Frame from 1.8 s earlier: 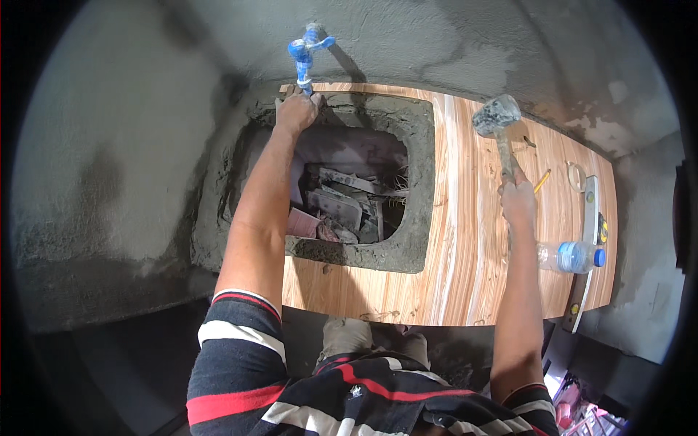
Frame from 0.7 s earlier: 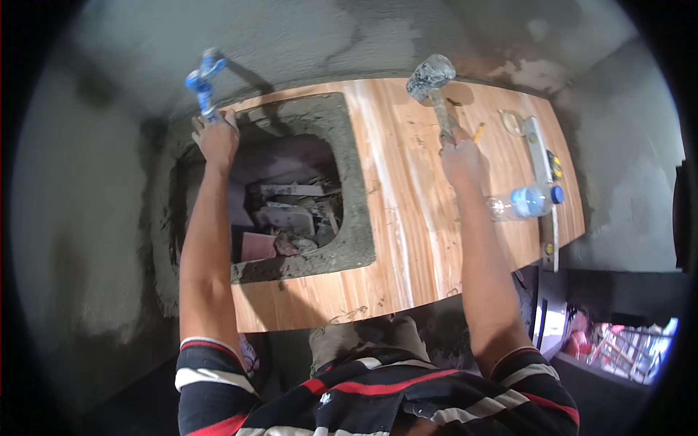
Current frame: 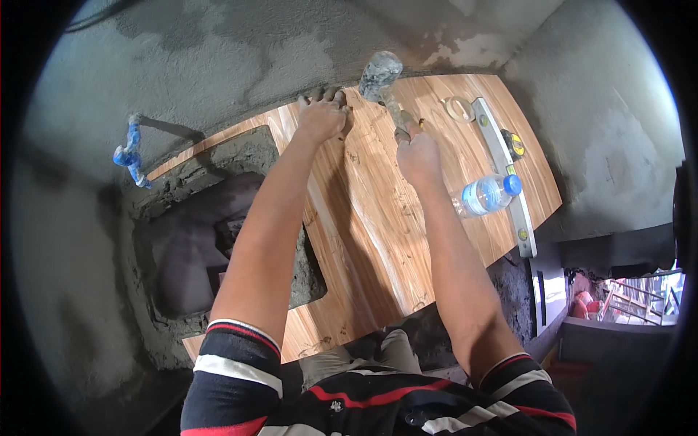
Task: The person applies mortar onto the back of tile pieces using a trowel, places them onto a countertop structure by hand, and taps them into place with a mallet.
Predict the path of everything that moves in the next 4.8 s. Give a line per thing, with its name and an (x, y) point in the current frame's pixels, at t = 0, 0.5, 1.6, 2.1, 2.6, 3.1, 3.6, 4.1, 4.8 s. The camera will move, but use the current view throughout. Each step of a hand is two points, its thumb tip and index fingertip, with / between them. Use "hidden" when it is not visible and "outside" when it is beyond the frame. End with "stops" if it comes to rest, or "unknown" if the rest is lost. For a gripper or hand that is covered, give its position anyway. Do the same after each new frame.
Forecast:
rubber mallet with wooden handle: (388, 95) (385, 100) (352, 108) (351, 105) (357, 107) (395, 220) (415, 237) (380, 136) (378, 131)
left hand: (349, 108)/(340, 90) (340, 124)/(325, 107) (341, 148)/(335, 130) (339, 146)/(334, 130) (342, 148)/(337, 130) (358, 114)/(353, 98) (367, 144)/(363, 121) (392, 196)/(386, 167) (401, 198)/(395, 169)
right hand: (403, 138)/(409, 125) (404, 142)/(405, 137) (367, 145)/(366, 140) (368, 142)/(366, 142) (370, 144)/(369, 135) (423, 280)/(424, 248) (437, 295)/(438, 282) (399, 182)/(398, 165) (399, 171)/(397, 156)

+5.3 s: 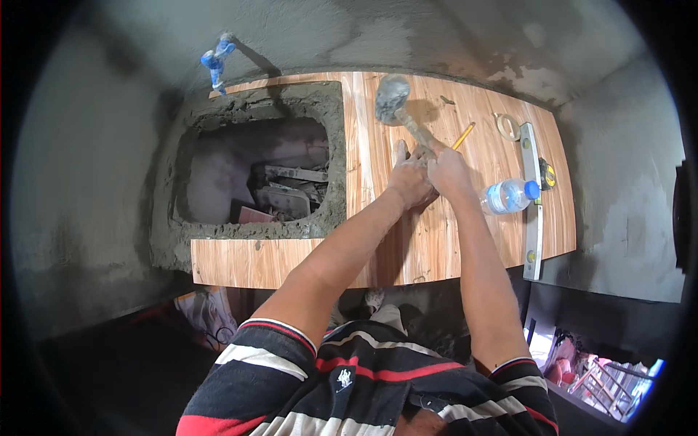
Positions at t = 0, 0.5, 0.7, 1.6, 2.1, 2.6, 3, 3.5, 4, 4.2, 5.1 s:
rubber mallet with wooden handle: (405, 118) (381, 129) (385, 136) (432, 116) (442, 125) (464, 271) (488, 282) (497, 278) (462, 236) (441, 231) (416, 228)
left hand: (436, 185)/(434, 160) (435, 187)/(432, 168) (438, 183)/(436, 168) (436, 176)/(435, 152) (434, 159)/(434, 138) (421, 101)/(419, 89) (417, 165)/(420, 147) (430, 272)/(441, 242) (408, 284)/(414, 239) (368, 286)/(363, 241) (365, 281)/(363, 243)
right hand: (430, 156)/(430, 142) (421, 165)/(418, 149) (425, 172)/(422, 158) (442, 152)/(446, 141) (454, 198)/(453, 182) (457, 319)/(470, 293) (477, 323)/(488, 299) (488, 322)/(496, 299) (473, 288)/(477, 272) (460, 283)/(462, 268) (435, 279)/(439, 265)

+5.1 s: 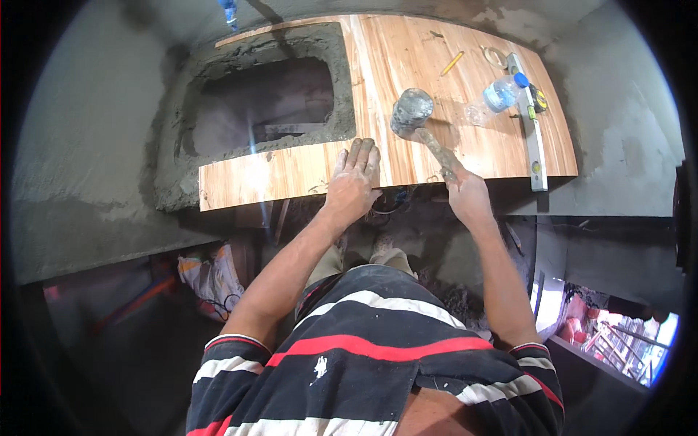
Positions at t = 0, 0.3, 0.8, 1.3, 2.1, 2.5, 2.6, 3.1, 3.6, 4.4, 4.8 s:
rubber mallet with wooden handle: (423, 133) (442, 132) (460, 151) (472, 144) (452, 109) (449, 103) (447, 92) (427, 64) (398, 54) (418, 53) (490, 165)
left hand: (379, 191)/(375, 148) (383, 191)/(374, 148) (414, 119)/(411, 98) (426, 117)/(429, 102) (409, 102)/(409, 86) (403, 98)/(403, 82) (399, 92)/(395, 75) (400, 93)/(393, 74) (402, 91)/(394, 74) (398, 93)/(392, 74) (410, 106)/(409, 89)
right hand: (449, 181)/(451, 169) (465, 182)/(464, 166) (479, 199)/(481, 176) (486, 200)/(488, 179) (465, 156)/(468, 145) (463, 146)/(467, 140) (460, 134)/(463, 129) (440, 98)/(443, 91) (422, 83)/(423, 77) (437, 88)/(439, 80) (489, 198)/(493, 190)

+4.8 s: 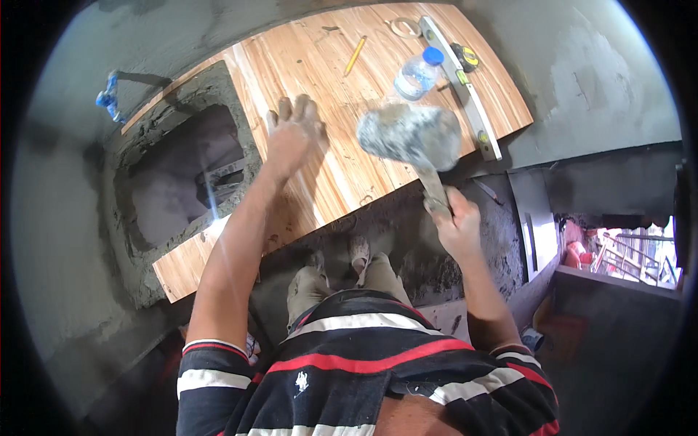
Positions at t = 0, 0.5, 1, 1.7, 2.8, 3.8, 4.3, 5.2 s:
rubber mallet with wooden handle: (422, 166) (443, 186) (355, 110) (367, 132) (364, 245) (312, 36) (260, 43) (277, 39)
left hand: (319, 125)/(313, 105) (368, 169)/(370, 143) (294, 75)/(288, 60) (305, 44)/(302, 30) (324, 72)/(323, 53) (315, 88)/(302, 68) (314, 91)/(304, 75) (312, 89)/(299, 68)
right hand: (430, 203)/(433, 192) (453, 225)/(452, 209) (382, 159)/(383, 141) (373, 172)/(382, 155) (338, 254)/(340, 247) (320, 52)/(324, 50) (281, 57)/(278, 44) (299, 55)/(306, 54)

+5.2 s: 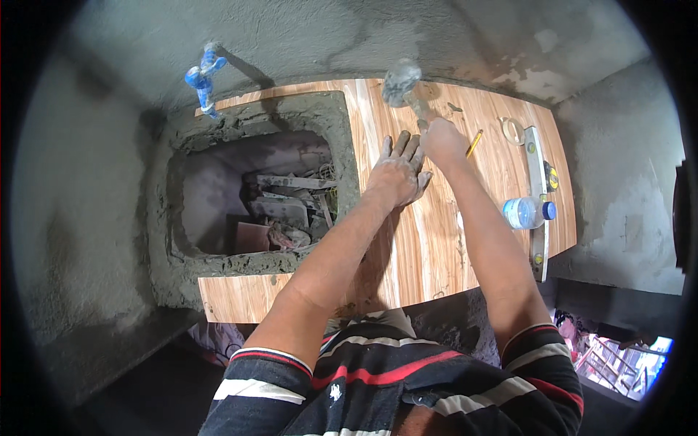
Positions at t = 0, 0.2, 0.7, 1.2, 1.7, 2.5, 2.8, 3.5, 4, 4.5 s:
rubber mallet with wooden handle: (411, 99) (411, 93) (416, 100) (442, 107) (509, 108) (455, 137) (456, 138) (410, 130) (361, 136) (453, 142)
left hand: (430, 171)/(422, 141) (431, 172)/(423, 142) (430, 171)/(422, 143) (431, 172)/(425, 144) (435, 120)/(431, 101) (428, 175)/(428, 151) (429, 175)/(430, 152) (415, 206)/(404, 175) (416, 211)/(407, 185) (419, 204)/(411, 175)
right hand: (429, 129)/(432, 128) (426, 121)/(428, 116) (430, 126)/(430, 124) (450, 133)/(451, 126) (500, 161)/(512, 136) (459, 168)/(464, 160) (460, 170)/(465, 162) (435, 163)/(431, 145) (399, 153)/(398, 151) (452, 172)/(458, 159)

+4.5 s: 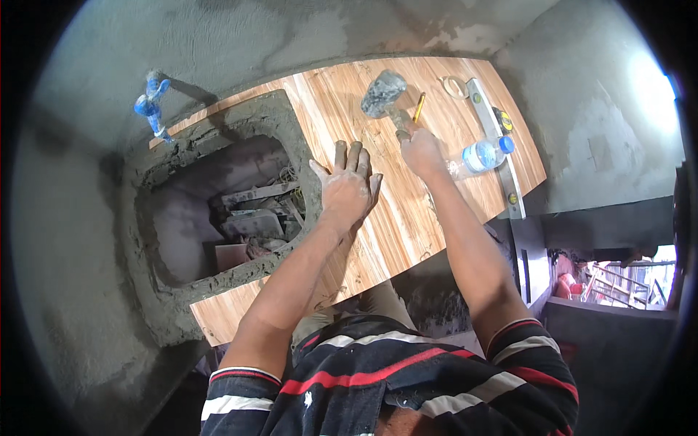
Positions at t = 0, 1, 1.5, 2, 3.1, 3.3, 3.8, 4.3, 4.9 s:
rubber mallet with wooden handle: (393, 110) (427, 276) (459, 235) (441, 228) (486, 237) (477, 248) (459, 240) (371, 217) (352, 217)
left hand: (376, 176)/(361, 152) (393, 182)/(396, 161) (401, 175)/(402, 153) (403, 175)/(403, 156) (404, 171)/(407, 151) (407, 184)/(411, 165) (395, 182)/(395, 166) (326, 314)/(307, 259) (326, 305)/(324, 260)
right hand: (400, 137)/(402, 125) (435, 295)/(440, 291) (465, 268)/(473, 242) (452, 260)/(456, 236) (482, 269)/(489, 250) (475, 275)/(483, 256) (464, 267)/(469, 248) (413, 229)/(394, 214) (386, 221)/(380, 211)

